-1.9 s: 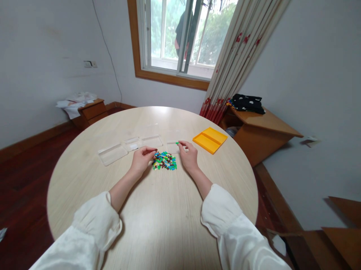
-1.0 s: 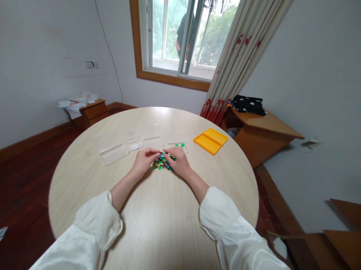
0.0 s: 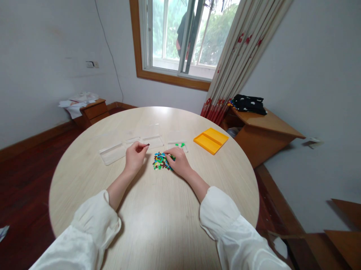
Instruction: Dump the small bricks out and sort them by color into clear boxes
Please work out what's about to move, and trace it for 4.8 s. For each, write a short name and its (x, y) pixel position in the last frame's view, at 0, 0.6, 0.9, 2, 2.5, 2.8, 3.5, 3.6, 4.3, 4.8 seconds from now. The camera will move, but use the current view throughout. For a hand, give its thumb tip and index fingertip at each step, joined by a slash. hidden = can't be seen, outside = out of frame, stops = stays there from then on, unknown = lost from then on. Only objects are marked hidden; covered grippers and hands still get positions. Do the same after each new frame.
small brown brick: hidden hidden hidden (164, 153) (161, 153) (159, 152) (148, 146) (148, 147) (149, 147) hidden
left hand: (150, 147)/(148, 148) (144, 145)/(145, 145) (143, 145)/(144, 141) (151, 152)/(153, 151) (159, 155)/(161, 154) (156, 153)/(159, 153) (146, 149)/(147, 149) stops

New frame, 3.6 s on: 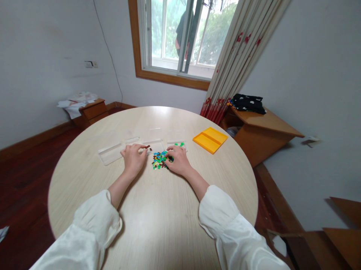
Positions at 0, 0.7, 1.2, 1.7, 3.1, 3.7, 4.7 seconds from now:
small green brick: hidden hidden hidden (162, 153) (161, 154) (161, 154) (182, 143)
left hand: (146, 149)/(147, 148) (146, 149)/(147, 149) (145, 149)/(146, 150) (159, 156)/(162, 153) (158, 155)/(160, 156) (157, 154)/(159, 156) (154, 153)/(154, 156)
right hand: (167, 159)/(165, 159) (165, 159)/(163, 159) (165, 156)/(165, 157) (163, 155)/(162, 156) (162, 154)/(161, 155) (162, 154)/(162, 155) (182, 143)/(181, 143)

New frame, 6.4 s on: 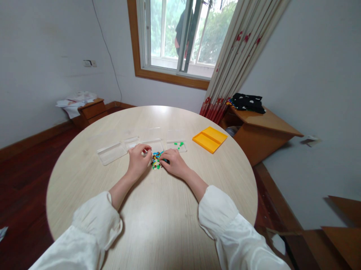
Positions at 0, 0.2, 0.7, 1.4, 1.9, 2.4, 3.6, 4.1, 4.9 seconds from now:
small green brick: hidden (161, 158) (160, 156) (160, 153) (160, 153) (159, 153) (178, 148) stops
left hand: (150, 150)/(152, 151) (150, 150)/(152, 151) (152, 151)/(154, 152) (157, 154)/(159, 155) (158, 154)/(158, 155) (157, 154)/(157, 156) (154, 151)/(150, 157) (154, 151)/(151, 156) (151, 157)/(156, 159)
right hand: (160, 161)/(158, 162) (160, 161)/(159, 160) (162, 157)/(160, 157) (161, 154)/(160, 154) (161, 154)/(160, 154) (162, 154)/(160, 154) (183, 141)/(181, 140) (168, 154)/(164, 154) (162, 162)/(163, 162)

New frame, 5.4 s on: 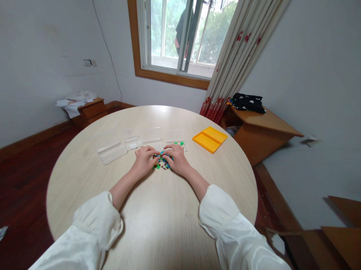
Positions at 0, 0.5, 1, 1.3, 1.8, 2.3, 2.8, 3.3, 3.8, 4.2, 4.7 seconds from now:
small brown brick: (159, 154) (148, 142) (144, 142) stops
left hand: (158, 157)/(161, 155) (147, 145)/(148, 145) (142, 144)/(143, 145) (147, 147)/(144, 143) (143, 144)/(142, 151) (152, 155)/(155, 154) (151, 156)/(155, 157) (152, 157)/(155, 157) (151, 153)/(154, 153) stops
right hand: (163, 156)/(161, 156) (165, 151)/(164, 150) (166, 150)/(164, 149) (166, 151)/(163, 149) (162, 159)/(156, 156) (160, 159)/(156, 156) (161, 158)/(157, 156) (159, 161)/(155, 156) (159, 160)/(155, 158) (160, 161)/(159, 163) (160, 162)/(159, 163)

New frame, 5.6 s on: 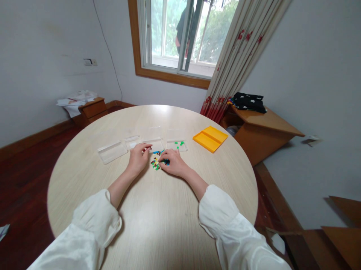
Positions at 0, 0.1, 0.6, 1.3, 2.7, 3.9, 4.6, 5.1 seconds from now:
small dark red brick: (151, 146) (142, 139) (143, 141) (145, 143) (145, 144) (145, 147) stops
left hand: (148, 148)/(152, 146) (140, 142)/(143, 141) (138, 140)/(139, 150) (144, 145)/(147, 143) (146, 145)/(146, 145) stops

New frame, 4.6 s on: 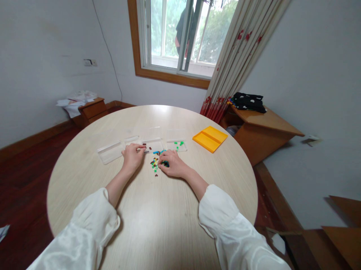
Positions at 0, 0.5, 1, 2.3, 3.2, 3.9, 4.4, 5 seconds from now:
right hand: (159, 165)/(159, 167) (158, 164)/(159, 167) (157, 164)/(159, 166) (158, 164)/(159, 165) (161, 157)/(160, 159) stops

